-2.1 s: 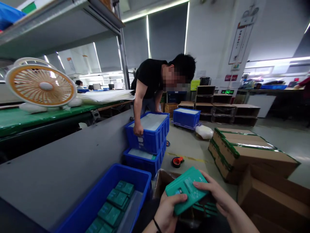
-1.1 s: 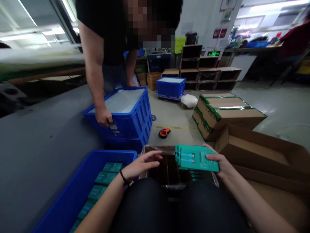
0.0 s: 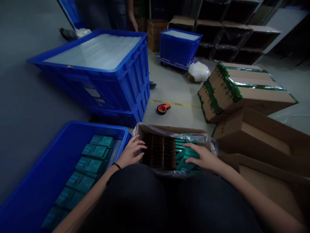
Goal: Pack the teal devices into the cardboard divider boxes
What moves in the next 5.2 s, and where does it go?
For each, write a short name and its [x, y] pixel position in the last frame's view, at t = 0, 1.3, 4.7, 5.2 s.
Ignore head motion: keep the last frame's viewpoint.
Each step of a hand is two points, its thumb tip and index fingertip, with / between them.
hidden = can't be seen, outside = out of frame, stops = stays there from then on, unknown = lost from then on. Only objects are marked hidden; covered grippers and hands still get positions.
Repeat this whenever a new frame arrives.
right hand: [186, 161]/[182, 146] [193, 165]/[184, 156] unknown

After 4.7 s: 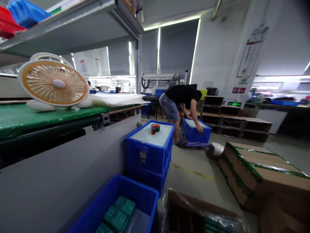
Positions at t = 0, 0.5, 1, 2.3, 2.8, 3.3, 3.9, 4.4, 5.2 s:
stack of teal devices: hidden hidden [188, 227] outside outside [247, 229] [246, 231] outside [250, 228]

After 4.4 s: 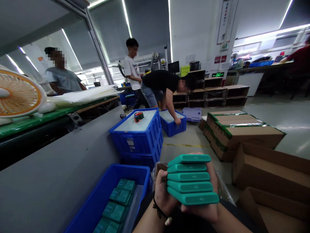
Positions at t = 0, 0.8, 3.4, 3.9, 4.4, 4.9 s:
stack of teal devices: [191, 179] [194, 172] [192, 163] [185, 153] [170, 170] [199, 168]

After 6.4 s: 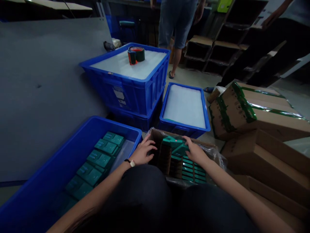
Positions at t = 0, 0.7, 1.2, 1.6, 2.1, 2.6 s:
stack of teal devices: [176, 146] [175, 145] [171, 145] [182, 143] [183, 145] [181, 145]
right hand: [188, 151]/[182, 137] [183, 149]/[182, 151] [172, 148]/[170, 144] [182, 145]/[185, 141] [188, 147]/[188, 142] [187, 147]/[185, 143]

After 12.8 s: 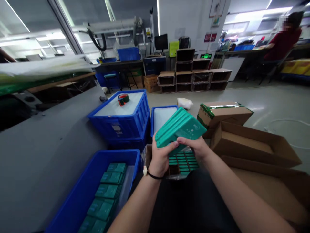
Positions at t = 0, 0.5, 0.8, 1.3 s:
stack of teal devices: [180, 130] [181, 157] [179, 161] [177, 165]
left hand: [180, 144]/[168, 131] [167, 161]/[170, 155] [171, 167]/[174, 158] [172, 165]/[175, 159]
right hand: [177, 141]/[177, 134] [181, 162]/[181, 150] [178, 169]/[180, 153] [180, 175]/[179, 161]

